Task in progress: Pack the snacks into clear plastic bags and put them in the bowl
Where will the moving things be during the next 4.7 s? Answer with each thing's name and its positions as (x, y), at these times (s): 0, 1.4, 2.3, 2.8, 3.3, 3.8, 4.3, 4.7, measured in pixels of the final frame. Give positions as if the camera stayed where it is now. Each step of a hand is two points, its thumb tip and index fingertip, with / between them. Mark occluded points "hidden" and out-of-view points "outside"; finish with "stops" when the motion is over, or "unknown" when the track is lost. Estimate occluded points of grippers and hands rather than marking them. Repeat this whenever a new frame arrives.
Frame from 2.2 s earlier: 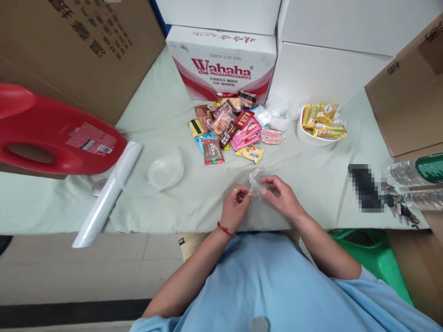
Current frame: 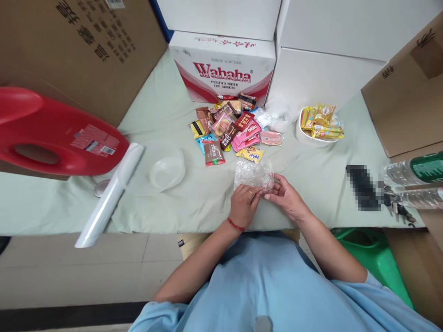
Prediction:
clear plastic wrap sheet: (253, 177) (250, 175) (253, 182) (254, 183) (261, 185) (264, 188) (250, 186) (250, 193)
left hand: (262, 192)/(265, 191) (260, 183)/(260, 185) (239, 181)/(241, 184) (231, 187)/(229, 192) (256, 180)/(249, 176) (249, 175)/(256, 189) (211, 169)/(214, 179) (212, 188)/(212, 181)
right hand: (265, 196)/(269, 176) (262, 189)/(263, 188) (269, 184)/(270, 186) (273, 170)/(273, 174) (270, 176)/(270, 180) (281, 181)/(282, 176) (287, 181)/(287, 184) (292, 170)/(288, 170)

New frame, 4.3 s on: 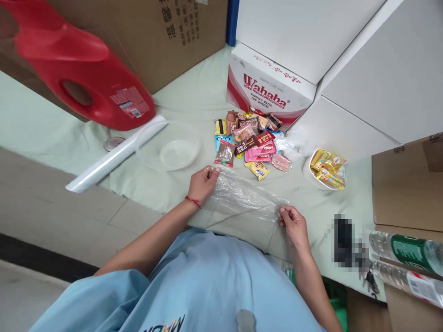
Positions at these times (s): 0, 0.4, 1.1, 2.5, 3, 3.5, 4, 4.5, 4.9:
clear plastic wrap sheet: (246, 198) (244, 205) (238, 206) (244, 207) (246, 207) (248, 207) (245, 207) (239, 205) (243, 202)
left hand: (219, 169)/(216, 179) (213, 187)/(216, 180) (206, 191)/(211, 190) (239, 184)/(236, 185) (230, 170)/(236, 187) (242, 185)/(235, 189) (237, 179)/(233, 190) (235, 183)/(229, 188) (206, 180)/(203, 186)
right hand: (280, 208)/(279, 210) (289, 201)/(286, 198) (248, 189)/(244, 186) (248, 179)/(249, 182) (247, 182)/(245, 182) (246, 186)/(240, 186) (245, 191)/(238, 191) (244, 197)/(237, 198) (263, 231)/(256, 228)

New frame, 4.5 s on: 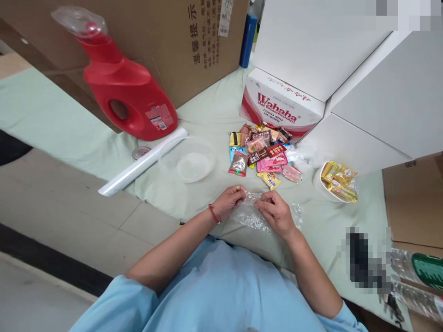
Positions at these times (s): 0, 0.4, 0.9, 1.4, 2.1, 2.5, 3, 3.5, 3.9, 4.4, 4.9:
clear plastic wrap sheet: (255, 214) (258, 211) (258, 216) (238, 218) (255, 216) (261, 222) (259, 214) (264, 213) (262, 211) (269, 216) (272, 222)
left hand: (250, 192)/(244, 197) (224, 188)/(220, 194) (238, 225)/(234, 230) (207, 207)/(209, 203) (231, 191)/(231, 203) (244, 201)/(242, 212) (230, 200)/(225, 188) (237, 197)/(236, 188) (232, 202)/(231, 190) (231, 209)/(244, 210) (236, 213)/(244, 203)
right hand: (259, 206)/(253, 207) (278, 241)/(270, 238) (256, 204)/(256, 206) (248, 207)/(245, 201) (286, 216)/(282, 217) (276, 209)/(274, 205) (287, 198)/(282, 204) (301, 203)/(296, 207) (301, 199)/(297, 202) (275, 254)/(264, 243) (292, 253)/(283, 246)

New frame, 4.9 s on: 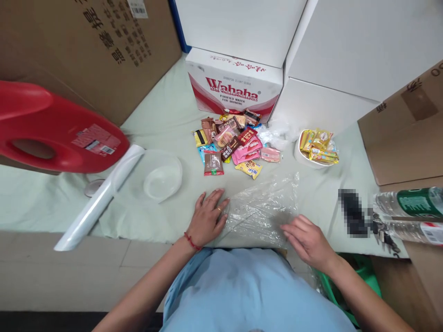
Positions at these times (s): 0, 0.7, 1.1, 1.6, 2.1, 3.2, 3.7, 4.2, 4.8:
clear plastic wrap sheet: (262, 210) (271, 205) (264, 206) (255, 213) (253, 213) (250, 217) stops
pink and tan biscuit packet: (226, 134) (226, 134) (226, 134) (226, 134) (226, 134) (222, 129) (250, 200) (261, 203) (254, 203)
left hand: (224, 214)/(230, 201) (260, 211)/(265, 204) (241, 194)/(243, 180) (234, 200)/(232, 182) stops
right hand: (287, 234)/(278, 230) (236, 231)/(227, 227) (241, 243)/(229, 237) (282, 209)/(276, 198) (249, 140)/(242, 140) (228, 133)/(228, 132) (253, 205)/(246, 194) (263, 208)/(256, 197) (258, 213)/(252, 202)

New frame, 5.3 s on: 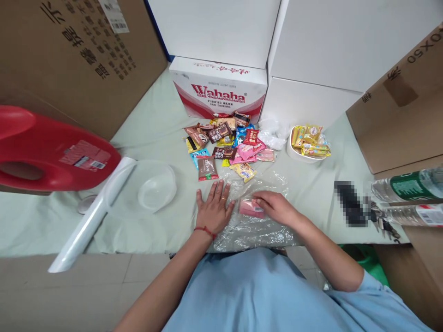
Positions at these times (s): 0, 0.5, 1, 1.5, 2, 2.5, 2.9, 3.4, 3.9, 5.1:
clear plastic wrap sheet: (251, 219) (253, 219) (254, 216) (252, 218) (249, 219) (249, 220) (246, 220) (249, 219) (250, 217) (255, 197)
pink biscuit packet: (266, 155) (266, 155) (268, 159) (251, 210) (250, 206) (251, 206) (245, 205) (247, 207) (245, 207) (254, 201)
left hand: (233, 201)/(230, 184) (232, 202)/(230, 185) (232, 202)/(230, 185) (233, 202)/(230, 184) (233, 202)/(231, 185) (233, 202)/(231, 185) (232, 202)/(231, 186) (230, 201)/(229, 185) (226, 200)/(226, 184) (222, 199)/(220, 209)
right hand: (259, 199)/(252, 196) (262, 199)/(254, 189) (276, 161)/(273, 160) (259, 216)/(254, 207) (253, 214)/(245, 202) (257, 211)/(249, 198) (250, 210)/(241, 198) (254, 211)/(243, 200) (244, 213)/(238, 201) (281, 202)/(279, 207)

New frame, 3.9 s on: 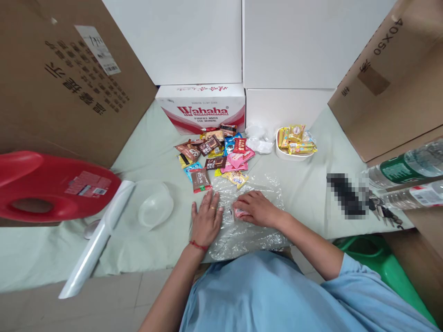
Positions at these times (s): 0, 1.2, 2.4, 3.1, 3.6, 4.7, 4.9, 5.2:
clear plastic wrap sheet: (246, 221) (248, 202) (245, 195) (229, 203) (245, 204) (261, 201) (262, 202) (259, 206)
pink biscuit packet: (240, 212) (247, 205) (247, 206) (239, 202) (244, 204) (252, 201) stops
left hand: (221, 208)/(220, 193) (216, 208)/(216, 217) (235, 220)/(246, 206) (237, 219)/(244, 214) (215, 192)/(214, 193) (248, 213)/(245, 199) (252, 221)/(252, 201) (249, 218)/(249, 199)
right hand: (239, 219)/(233, 207) (272, 203)/(273, 207) (246, 205)/(238, 199) (246, 212)/(234, 211) (248, 219)/(235, 215) (247, 215)/(232, 209) (256, 233)/(243, 217) (278, 201)/(282, 193)

